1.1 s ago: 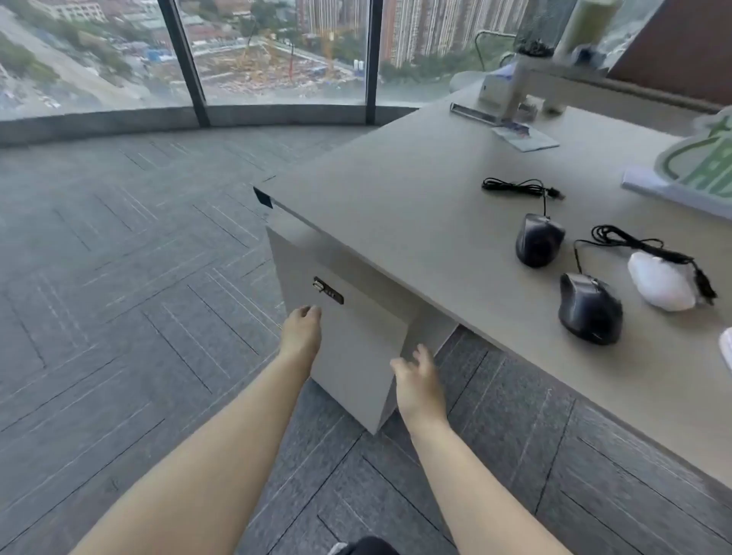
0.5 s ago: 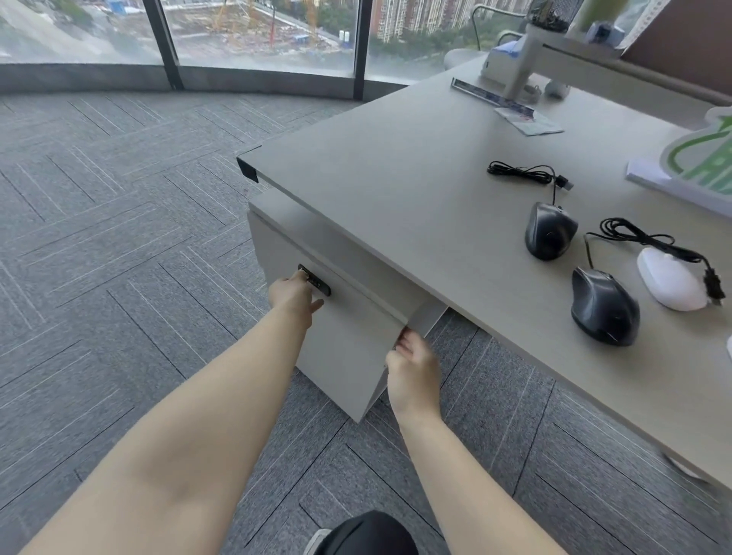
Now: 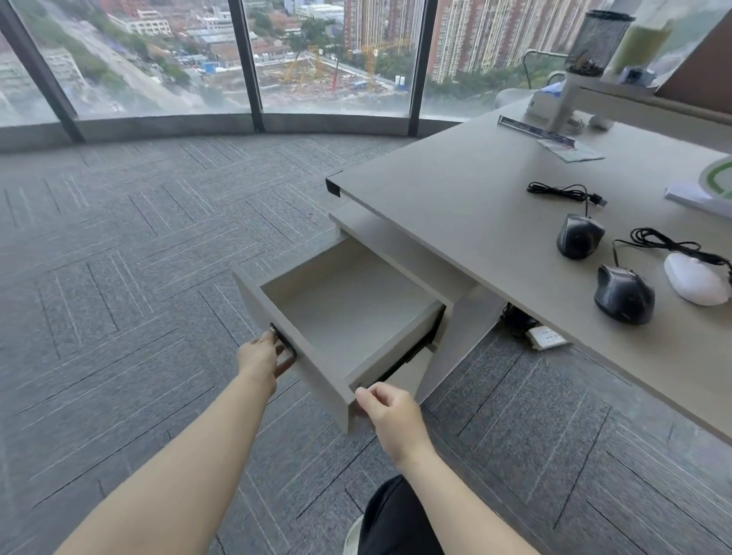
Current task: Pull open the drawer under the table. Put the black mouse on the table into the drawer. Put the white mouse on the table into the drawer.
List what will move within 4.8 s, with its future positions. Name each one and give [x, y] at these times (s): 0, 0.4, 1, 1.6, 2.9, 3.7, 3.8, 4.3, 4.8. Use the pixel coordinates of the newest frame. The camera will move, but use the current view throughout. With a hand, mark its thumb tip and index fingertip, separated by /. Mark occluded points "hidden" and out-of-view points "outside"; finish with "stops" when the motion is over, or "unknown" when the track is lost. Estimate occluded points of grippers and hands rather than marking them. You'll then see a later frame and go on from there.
grey cabinet drawer: [341, 315] [317, 335] [317, 322] stops
smaller black wired mouse: [580, 236] [580, 236] [580, 236] [590, 229] [295, 328] [301, 346] stops
larger black wired mouse: [624, 294] [624, 294] [624, 294] [641, 280] [353, 308] [364, 320] [366, 322] [373, 329] [373, 329]
white wireless mouse: [697, 278] [697, 278] [697, 278] [697, 278] [697, 278] [697, 278] [697, 278] [701, 277] [634, 245]
left hand: [275, 331]/[280, 334] [214, 372]/[226, 374] [506, 279]/[511, 263] [596, 245]/[578, 219] [304, 327]/[280, 313] [445, 223]/[445, 216] [532, 224]/[530, 220] outside/[710, 257] [658, 260]/[640, 234]
right hand: [358, 389]/[367, 419] [294, 459]/[299, 472] [607, 304]/[608, 273] [636, 291]/[632, 261] [351, 315]/[353, 292] [481, 236]/[470, 230] [587, 235]/[573, 226] outside outside

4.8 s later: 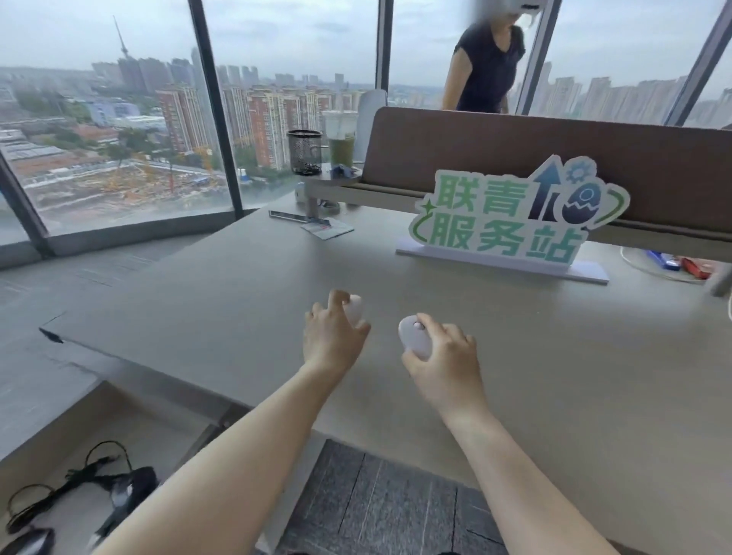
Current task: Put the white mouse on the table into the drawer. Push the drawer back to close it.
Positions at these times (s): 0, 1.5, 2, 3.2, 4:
grey cabinet drawer: [97, 475] [97, 475] outside [52, 476] [127, 415]
white wireless mouse: [350, 311] outside outside hidden hidden
pinkish-white wireless mouse: [416, 338] outside outside outside hidden
left hand: [360, 322]/[346, 303] outside outside [100, 501]/[121, 478] [170, 437]/[161, 405]
right hand: [412, 354]/[416, 322] [48, 531]/[58, 511] outside [155, 506]/[221, 448] [216, 430]/[237, 423]

